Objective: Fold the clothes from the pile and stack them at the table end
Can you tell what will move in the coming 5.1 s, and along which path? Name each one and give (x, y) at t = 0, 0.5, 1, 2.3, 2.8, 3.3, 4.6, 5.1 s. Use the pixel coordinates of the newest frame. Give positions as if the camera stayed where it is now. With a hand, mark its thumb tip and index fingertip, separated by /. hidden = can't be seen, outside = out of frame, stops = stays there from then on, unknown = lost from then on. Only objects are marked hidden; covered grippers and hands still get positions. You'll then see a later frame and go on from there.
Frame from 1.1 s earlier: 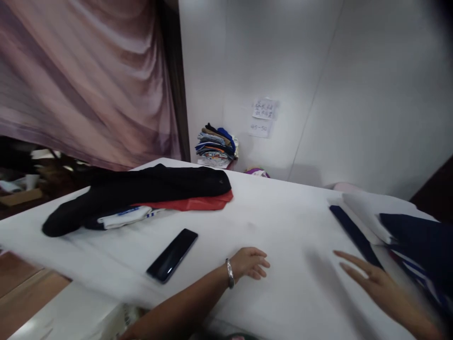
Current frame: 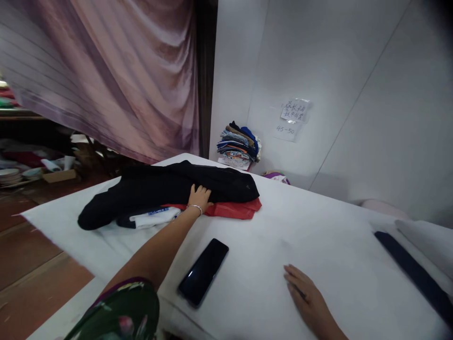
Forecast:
black button-up jacket: (173, 185) (177, 172) (277, 203) (324, 264) (311, 260) (294, 241) (354, 297) (384, 319)
left hand: (213, 201)/(212, 193) (215, 157)/(205, 160) (331, 198)/(312, 197) unknown
right hand: (290, 289)/(284, 276) (290, 284)/(284, 274) (331, 269)/(318, 256) (374, 267)/(359, 258) (377, 267)/(369, 265) (369, 233)/(368, 232) outside/(407, 323) (335, 282)/(345, 244)

